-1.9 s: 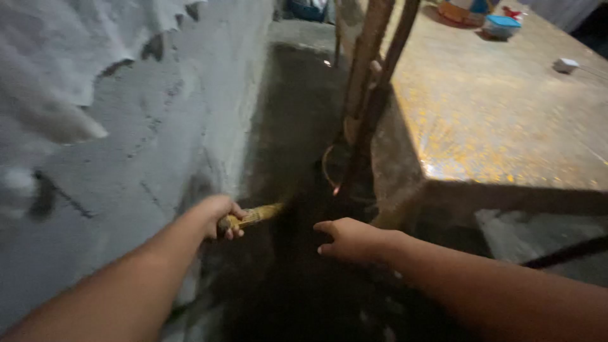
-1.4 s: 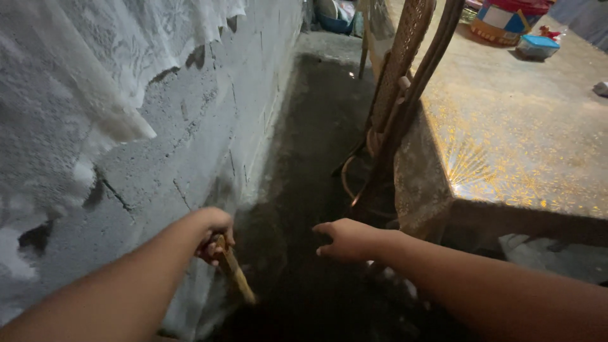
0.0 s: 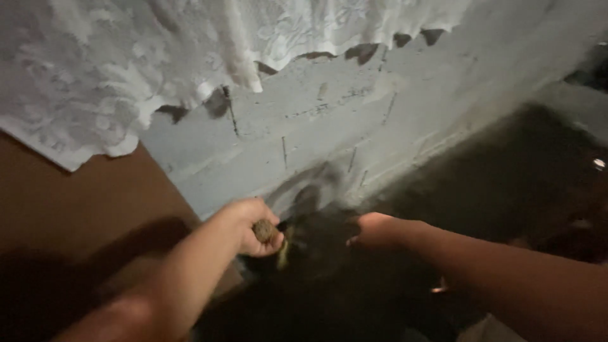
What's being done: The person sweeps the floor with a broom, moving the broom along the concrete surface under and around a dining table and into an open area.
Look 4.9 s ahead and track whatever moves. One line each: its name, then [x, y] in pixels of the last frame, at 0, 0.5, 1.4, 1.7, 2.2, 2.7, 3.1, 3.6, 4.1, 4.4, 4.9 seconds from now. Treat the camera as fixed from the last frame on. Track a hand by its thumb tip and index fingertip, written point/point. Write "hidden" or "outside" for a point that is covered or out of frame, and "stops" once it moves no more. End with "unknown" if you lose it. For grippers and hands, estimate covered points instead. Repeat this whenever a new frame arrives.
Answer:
broom with yellow handle: [283, 253] [299, 274] [377, 196] [375, 233] [408, 197] [379, 216] [409, 165] [367, 212] [424, 178] [407, 190] [425, 175]
left hand: [277, 220]/[274, 230] [316, 233]/[312, 233] [369, 186]/[369, 193] [379, 224]/[379, 225] [395, 194]/[395, 195] [397, 194]/[397, 197] [396, 173]/[391, 177] [382, 179]/[373, 178] [401, 178]/[399, 179] [405, 150]/[396, 154] [408, 174]/[403, 175]
right hand: [350, 246]/[347, 223] [376, 240]/[371, 216] [422, 236]/[424, 216] [446, 239]/[448, 217] [462, 243]/[470, 224] [440, 221]/[458, 209] [425, 227]/[442, 228] [417, 211]/[440, 210] [426, 221]/[448, 219] [443, 209]/[461, 201] [462, 227]/[481, 216]

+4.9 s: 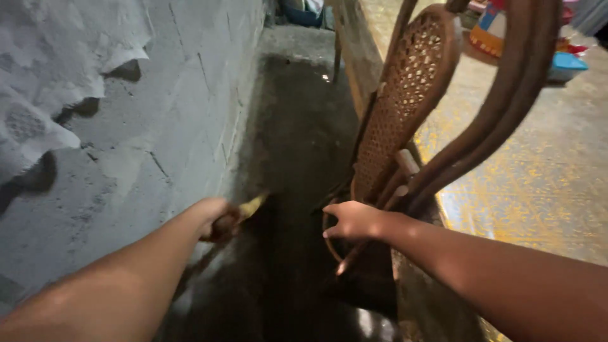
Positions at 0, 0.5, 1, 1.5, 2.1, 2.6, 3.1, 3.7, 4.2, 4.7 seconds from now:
broom with yellow handle: [257, 202] [265, 224] [264, 175] [262, 169] [249, 152] [256, 173] [231, 168] [252, 151] [241, 152] [274, 142]
left hand: [242, 215]/[239, 219] [236, 173]/[230, 184] [253, 167]/[250, 170] [232, 127]/[226, 133] [227, 146]/[224, 150] [209, 115]/[200, 126] [218, 147]/[215, 157] [207, 109]/[196, 114] [220, 153]/[218, 153] [216, 114]/[215, 122]
right hand: [326, 236]/[326, 207] [301, 206]/[309, 186] [303, 208]/[318, 193] [298, 188]/[309, 173] [295, 193]/[309, 178] [282, 166]/[288, 150] [297, 164]/[300, 149] [277, 158]/[278, 145] [298, 156]/[301, 143] [287, 152]/[288, 139]

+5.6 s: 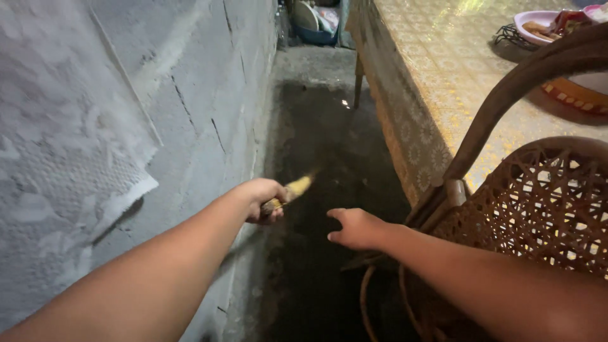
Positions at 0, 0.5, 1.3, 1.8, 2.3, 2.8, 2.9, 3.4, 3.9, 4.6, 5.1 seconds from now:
broom with yellow handle: [304, 183] [309, 248] [346, 229] [302, 173] [319, 219] [307, 162] [314, 167] [280, 190] [314, 143] [326, 184] [353, 155]
left hand: [288, 200]/[285, 201] [302, 231]/[300, 242] [315, 217]/[312, 223] [302, 192]/[300, 191] [299, 196]/[296, 203] [288, 169]/[286, 172] [284, 159]/[282, 163] [268, 175]/[266, 179] [304, 147]/[299, 151] [319, 173]/[317, 178] [341, 146]/[338, 151]
right hand: [331, 237]/[330, 212] [353, 232]/[357, 208] [357, 225]/[369, 208] [350, 223]/[361, 205] [348, 210]/[360, 193] [340, 209]/[352, 192] [338, 204]/[350, 188] [334, 188]/[341, 172] [340, 175]/[349, 161] [368, 175]/[381, 165] [376, 168]/[391, 162]

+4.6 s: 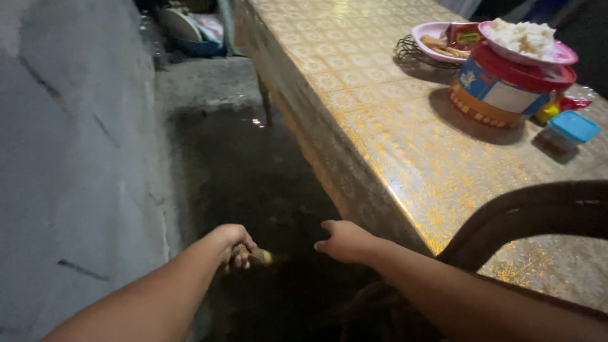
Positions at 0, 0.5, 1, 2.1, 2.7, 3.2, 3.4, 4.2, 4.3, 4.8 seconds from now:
broom with yellow handle: [267, 257] [289, 216] [277, 225] [237, 190] [268, 204] [221, 167] [240, 167] [189, 168] [193, 168] [184, 248]
left hand: [254, 247]/[253, 254] [272, 210]/[270, 215] [277, 221]/[273, 226] [227, 184]/[228, 189] [245, 180]/[242, 192] [218, 179]/[216, 179] [222, 177]/[222, 181] [187, 199]/[185, 207] [183, 191]/[183, 193] [178, 163]/[185, 169]
right hand: [317, 247]/[325, 222] [322, 231]/[334, 213] [327, 228]/[340, 212] [309, 211]/[318, 195] [290, 189]/[299, 171] [276, 193]/[286, 175] [268, 188]/[278, 169] [238, 195]/[244, 174] [226, 197]/[230, 175] [204, 214]/[201, 213]

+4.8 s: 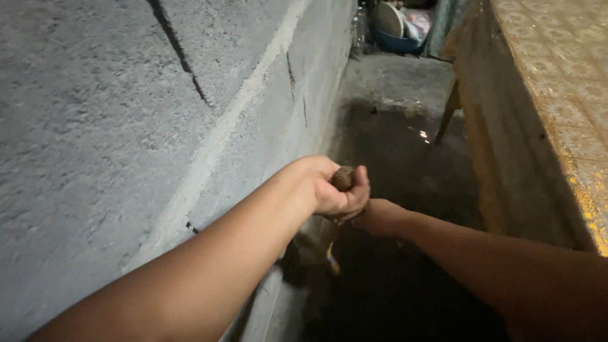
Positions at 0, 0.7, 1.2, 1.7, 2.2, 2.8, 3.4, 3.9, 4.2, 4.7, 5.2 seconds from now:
broom with yellow handle: [332, 255] [336, 229] [349, 186] [348, 247] [352, 170] [374, 218] [419, 198] [383, 190] [368, 187] [345, 215] [349, 144]
left hand: [358, 177]/[362, 185] [330, 191]/[330, 193] [316, 209]/[322, 212] [355, 195]/[354, 197] [351, 180]/[345, 180] [378, 206]/[374, 205] [411, 189]/[411, 187] [374, 186]/[371, 187] [378, 137]/[384, 137] [328, 156]/[332, 158] [336, 135]/[333, 137]
right hand: [352, 223]/[349, 219] [377, 215]/[384, 196] [379, 218]/[387, 197] [395, 219]/[403, 200] [413, 226]/[421, 212] [426, 228]/[436, 215] [430, 216]/[432, 207] [431, 229]/[441, 212] [416, 203]/[425, 188] [417, 197]/[430, 184] [405, 182]/[417, 168]

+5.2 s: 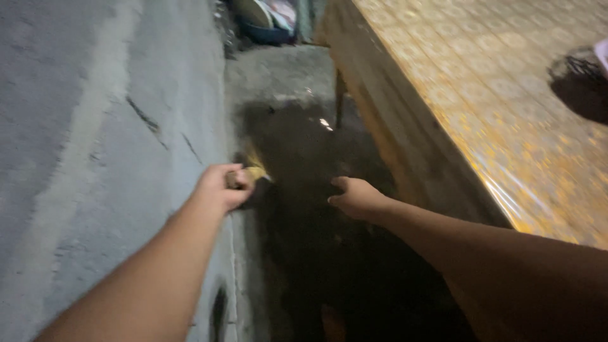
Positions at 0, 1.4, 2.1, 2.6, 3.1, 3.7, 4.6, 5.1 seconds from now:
broom with yellow handle: [257, 172] [289, 124] [291, 128] [357, 147] [356, 206] [312, 142] [287, 162] [309, 118]
left hand: [238, 166]/[236, 170] [278, 122]/[275, 123] [295, 113]/[294, 119] [350, 128]/[342, 137] [354, 192]/[348, 201] [316, 139]/[312, 144] [283, 139]/[280, 148] [295, 105]/[293, 112]
right hand: [330, 201]/[335, 180] [328, 137]/[326, 120] [344, 135]/[344, 127] [367, 142]/[372, 136] [370, 160]/[377, 153] [363, 153]/[369, 149] [346, 145]/[352, 138] [337, 139]/[344, 133]

